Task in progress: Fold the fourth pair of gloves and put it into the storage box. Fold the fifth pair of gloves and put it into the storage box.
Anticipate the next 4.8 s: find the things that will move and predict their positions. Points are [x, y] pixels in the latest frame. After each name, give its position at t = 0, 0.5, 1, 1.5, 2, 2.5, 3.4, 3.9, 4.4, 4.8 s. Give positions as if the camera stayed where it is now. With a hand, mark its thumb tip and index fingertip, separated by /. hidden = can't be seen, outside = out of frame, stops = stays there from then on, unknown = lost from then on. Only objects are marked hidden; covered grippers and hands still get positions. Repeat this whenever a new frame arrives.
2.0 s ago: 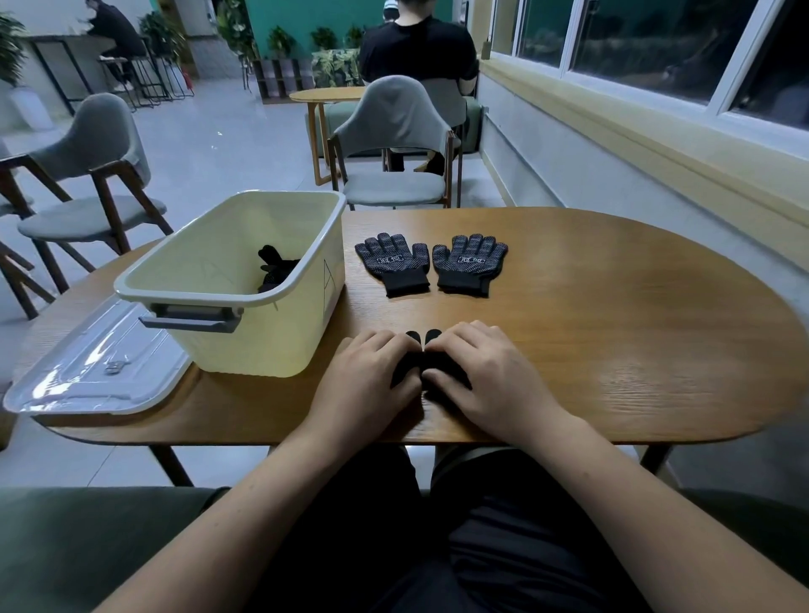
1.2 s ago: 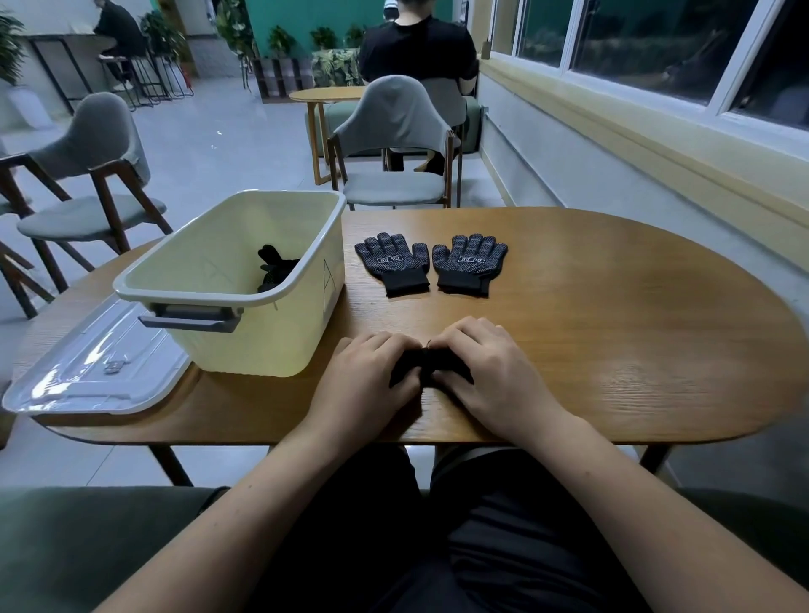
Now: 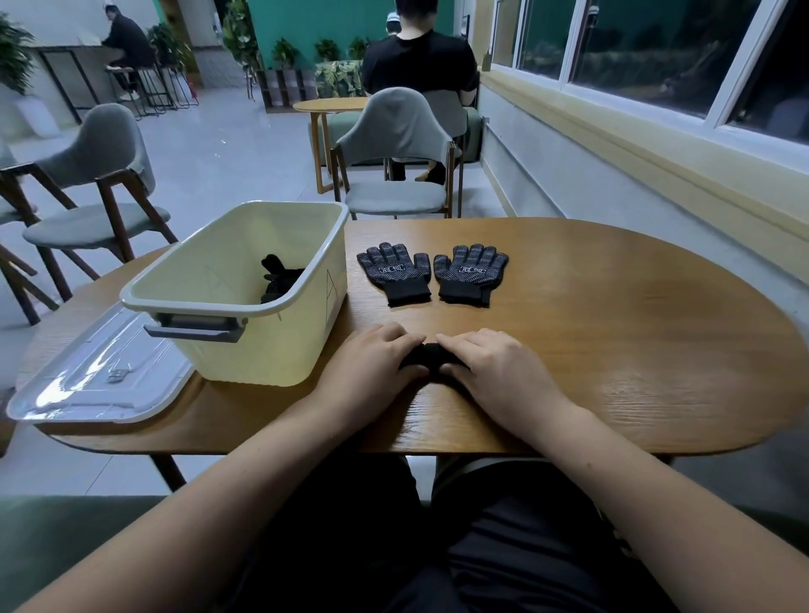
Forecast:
rolled pair of black gloves: [431, 356] [431, 347] [344, 212] [243, 217] [268, 267] [286, 305] [270, 298] stops
left hand: [426, 363]/[422, 329] [431, 351]/[438, 323] [355, 230]/[367, 207] [265, 243]/[267, 224] unknown
right hand: [450, 368]/[449, 343] [451, 345]/[445, 326] [382, 228]/[369, 205] [271, 228]/[277, 223] [262, 239]/[270, 231] [285, 221]/[287, 233] [367, 218]/[362, 216] [416, 287]/[418, 287] [413, 302]/[416, 292] [400, 302]/[408, 295]

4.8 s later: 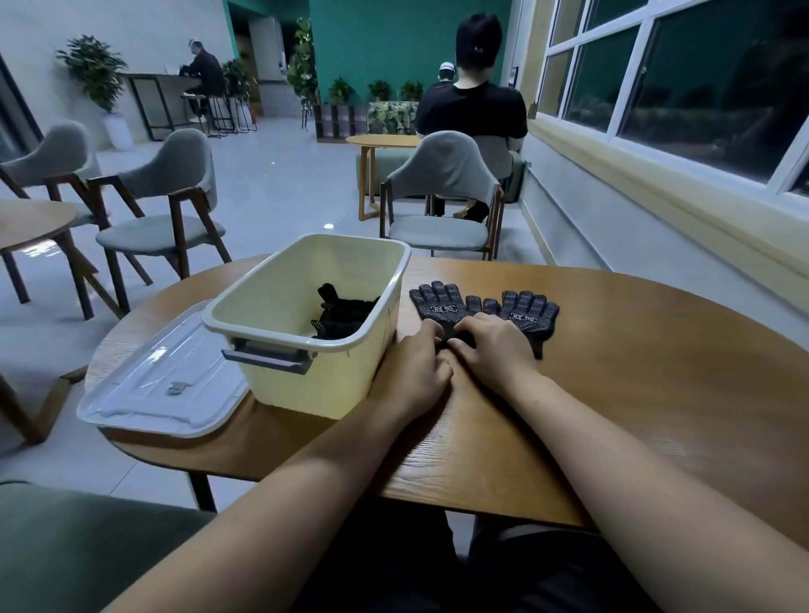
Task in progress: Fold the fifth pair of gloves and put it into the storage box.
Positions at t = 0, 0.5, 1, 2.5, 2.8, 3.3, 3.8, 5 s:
black dotted work glove: [444, 311] [444, 313] [451, 328] [506, 413] [512, 417] stops
black dotted work glove: [526, 319] [526, 319] [526, 319] [526, 319] [526, 319] [526, 319] [523, 317] [519, 334]
left hand: [444, 358]/[442, 337] [450, 359]/[451, 331] [454, 362]/[448, 349] [477, 378]/[469, 348] [472, 363]/[462, 362] [453, 364]/[444, 372] [461, 372]/[451, 373] [468, 371]/[455, 373]
right hand: [451, 343]/[458, 336] [467, 325]/[469, 330] [482, 348]/[482, 350] [519, 353]/[523, 350] [501, 346]/[514, 339] [503, 341]/[514, 345] [516, 324]/[521, 331] [503, 340]/[513, 340]

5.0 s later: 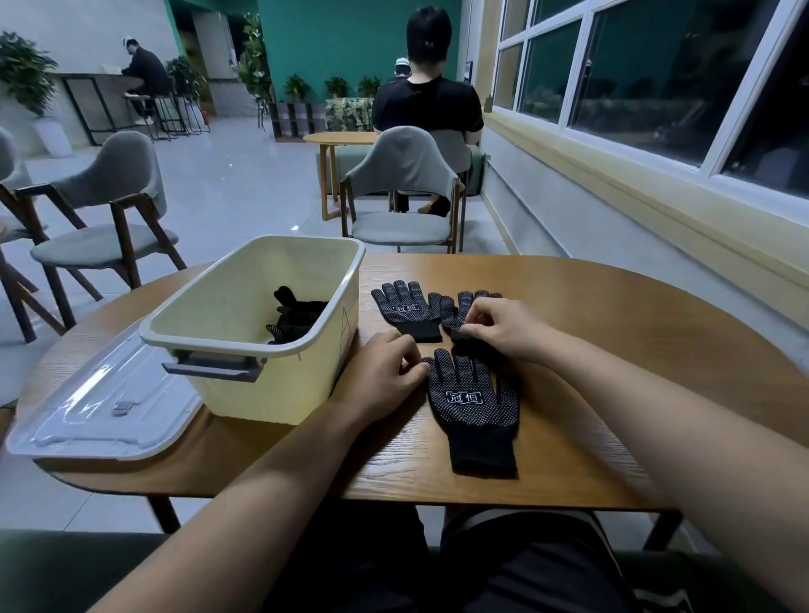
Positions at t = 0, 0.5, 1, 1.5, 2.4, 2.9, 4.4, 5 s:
black dotted work glove: [473, 408] [473, 408] [474, 406] [471, 412] [500, 450] stops
black dotted work glove: [473, 324] [470, 321] [473, 321] [477, 306] [459, 282] [428, 295] [476, 396] [478, 402]
left hand: [427, 364]/[415, 368] [425, 363]/[415, 367] [446, 376]/[449, 371] [442, 376]/[439, 365] [470, 311]/[447, 265] [435, 269]/[443, 281] [493, 450]/[487, 441] [501, 467]/[498, 457]
right hand: [462, 331]/[471, 330] [445, 342]/[468, 330] [477, 320]/[477, 322] [481, 304]/[485, 304] [462, 263]/[462, 262] [475, 258]/[438, 294] [500, 297]/[435, 343] [495, 299]/[438, 337]

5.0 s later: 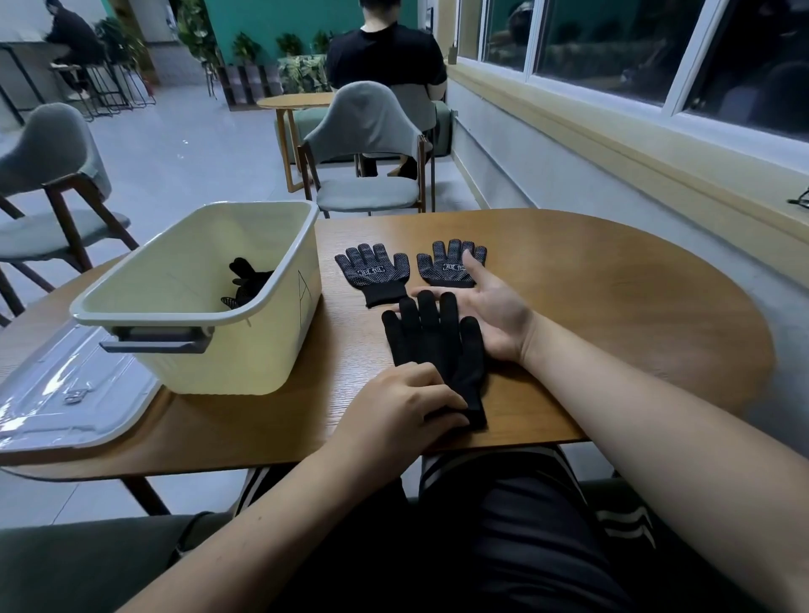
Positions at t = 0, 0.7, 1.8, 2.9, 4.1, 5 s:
black dotted work glove: [439, 353] [441, 360] [432, 366] stops
left hand: [466, 414]/[464, 405] [456, 406]/[461, 400] [432, 374]/[419, 328] [434, 309]/[431, 304] [427, 291]/[437, 291] [453, 315]/[450, 312]
right hand: [455, 251]/[402, 296] [465, 252]/[444, 262] [450, 373]/[436, 343] [450, 375]/[431, 358] stops

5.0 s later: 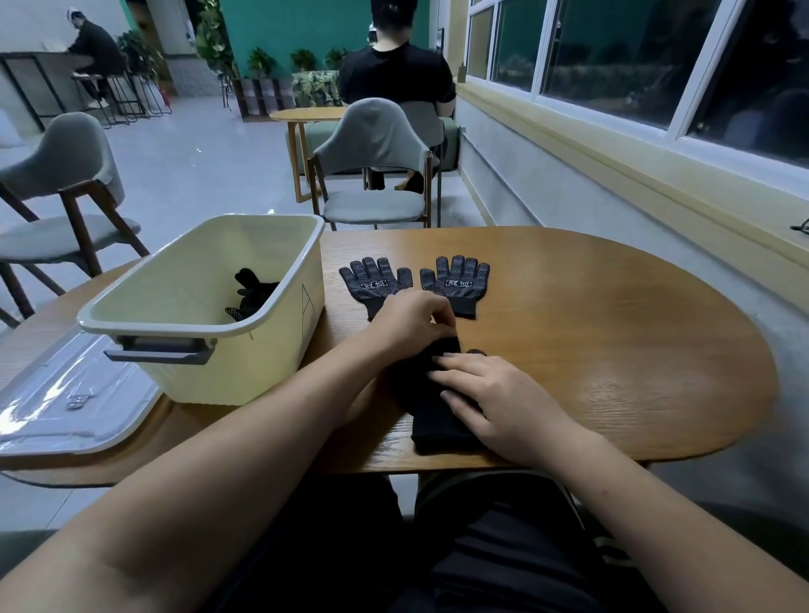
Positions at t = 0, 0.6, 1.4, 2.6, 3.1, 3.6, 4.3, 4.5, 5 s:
black dotted work glove: [449, 402] [449, 402] [449, 402] [436, 392] [434, 389] [430, 388] [428, 382] [424, 383] hidden
black dotted work glove: [430, 386] [429, 386] [430, 385] [430, 376] [428, 370] [426, 373] [423, 367] stops
left hand: [454, 332]/[451, 329] [449, 322]/[450, 312] [409, 301]/[425, 300] [429, 428]/[419, 413] [420, 407]/[424, 396] [414, 407]/[421, 399] [416, 404]/[421, 394] [412, 401]/[410, 396] [409, 391]/[415, 392]
right hand: [448, 394]/[433, 376] [447, 394]/[434, 377] [446, 393]/[429, 375] [438, 432]/[440, 412] [445, 404]/[441, 396] [449, 401]/[447, 401] [442, 404]/[436, 393] [442, 398]/[441, 395] [446, 387]/[442, 388]

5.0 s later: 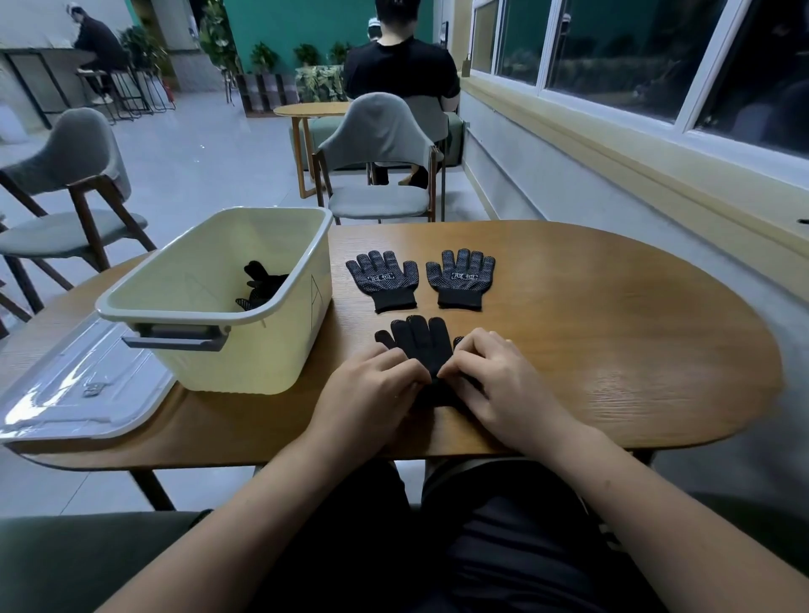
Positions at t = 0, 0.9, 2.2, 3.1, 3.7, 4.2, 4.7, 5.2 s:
black dotted work glove: [429, 355] [425, 360] [423, 364] [421, 367] [424, 369] stops
left hand: [417, 381]/[423, 382] [417, 378]/[413, 377] [413, 374]/[408, 367] [413, 391]/[415, 362] [412, 373]/[414, 363] [409, 386]/[414, 365] [417, 388]/[419, 357] [413, 370]/[415, 357]
right hand: [453, 378]/[449, 378] [442, 378]/[441, 378] [438, 371]/[436, 364] [435, 377]/[426, 364] [439, 379]/[429, 364] [439, 376]/[428, 363] [437, 379]/[431, 361] [435, 379]/[434, 354]

